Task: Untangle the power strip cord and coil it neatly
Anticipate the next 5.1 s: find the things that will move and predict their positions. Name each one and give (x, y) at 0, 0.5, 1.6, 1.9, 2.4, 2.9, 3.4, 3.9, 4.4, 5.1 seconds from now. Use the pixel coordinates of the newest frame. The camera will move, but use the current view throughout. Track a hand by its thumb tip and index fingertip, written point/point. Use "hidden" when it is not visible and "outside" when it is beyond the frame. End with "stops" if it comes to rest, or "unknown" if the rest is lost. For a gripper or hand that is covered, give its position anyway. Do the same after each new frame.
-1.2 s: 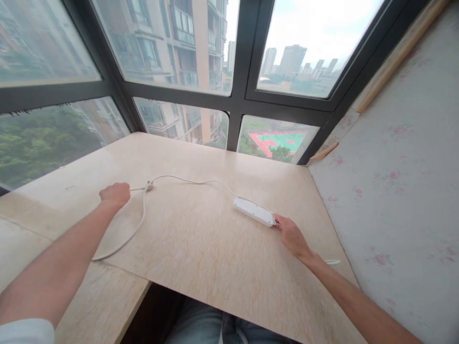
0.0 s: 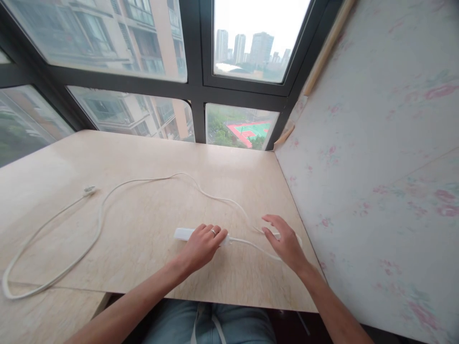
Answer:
white power strip with cord: (201, 237) (188, 243) (202, 245) (201, 250) (215, 233) (231, 236) (230, 239) (229, 228) (229, 221) (227, 221)
left hand: (217, 240)/(224, 235) (199, 251)/(211, 247) (218, 295)/(227, 273) (191, 252)/(182, 237) (224, 244)/(211, 219) (225, 255)/(233, 226) (211, 250)/(235, 237) (221, 228)/(234, 230) (234, 225)/(229, 217) (230, 228)/(229, 213)
right hand: (266, 227)/(262, 219) (258, 232)/(254, 231) (256, 206)/(260, 200) (244, 261)/(240, 242) (235, 268)/(230, 247) (248, 249)/(248, 221) (251, 243)/(249, 221) (235, 249)/(235, 229) (228, 241)/(233, 235) (237, 212)/(235, 200)

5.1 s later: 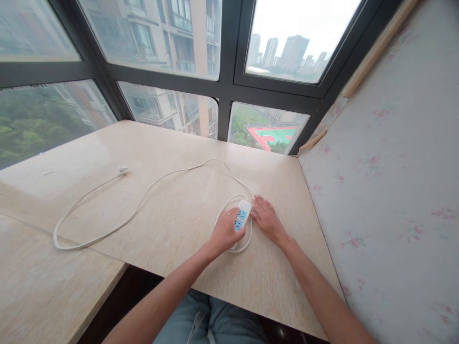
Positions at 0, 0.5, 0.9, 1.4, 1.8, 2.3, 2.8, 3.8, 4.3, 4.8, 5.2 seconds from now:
white power strip with cord: (240, 220) (237, 217) (232, 219) (226, 213) (228, 211) (232, 208) (230, 214) (224, 218) (225, 224) (223, 230) (215, 224)
left hand: (243, 227)/(244, 212) (235, 227)/(242, 210) (221, 226)/(241, 216) (235, 214)/(238, 221) (238, 209)/(219, 194) (231, 218)/(241, 196) (225, 224)/(250, 223) (245, 241)/(244, 221) (249, 253)/(240, 239) (240, 255)/(231, 252) (213, 244)/(212, 216)
right hand: (252, 213)/(251, 200) (256, 202)/(250, 201) (250, 200)/(248, 194) (245, 203)/(243, 191) (246, 204)/(243, 190) (249, 199)/(248, 184) (255, 195)/(245, 188) (249, 229)/(242, 212) (241, 215)/(234, 210) (234, 202)/(224, 194) (235, 205)/(226, 197)

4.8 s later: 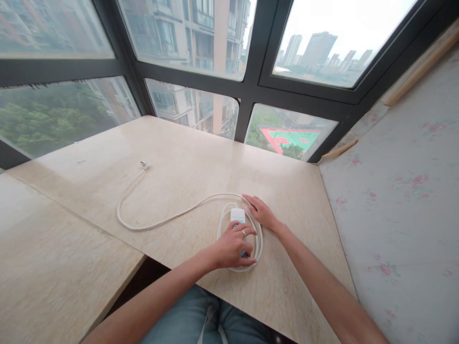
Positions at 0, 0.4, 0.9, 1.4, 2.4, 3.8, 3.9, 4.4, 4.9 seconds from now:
white power strip with cord: (239, 234) (230, 227) (228, 228) (226, 236) (235, 230) (232, 229) (232, 230) (239, 224) (241, 224)
left hand: (256, 262)/(246, 258) (228, 246)/(228, 218) (212, 241)/(230, 222) (212, 229)/(232, 232) (242, 244)/(241, 213) (220, 238)/(246, 223) (223, 237)/(247, 225) (239, 237)/(254, 246) (249, 217)/(239, 206)
right hand: (250, 206)/(240, 196) (251, 209)/(242, 199) (252, 209)/(243, 198) (255, 212)/(247, 203) (251, 209)/(247, 208) (254, 204)/(249, 194) (255, 204)/(250, 194) (264, 207)/(257, 200) (265, 204)/(259, 197)

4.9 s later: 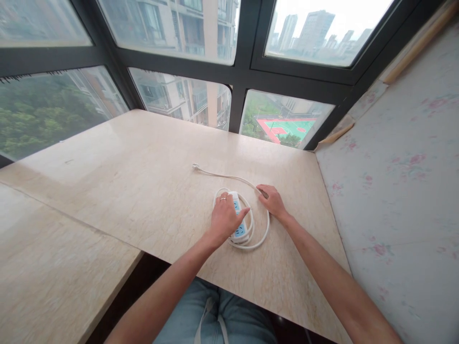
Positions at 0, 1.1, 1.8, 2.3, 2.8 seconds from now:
left hand: (245, 208)/(235, 198) (239, 229)/(260, 227) (251, 217)/(244, 199) (240, 221)/(249, 200) (235, 219)/(253, 206)

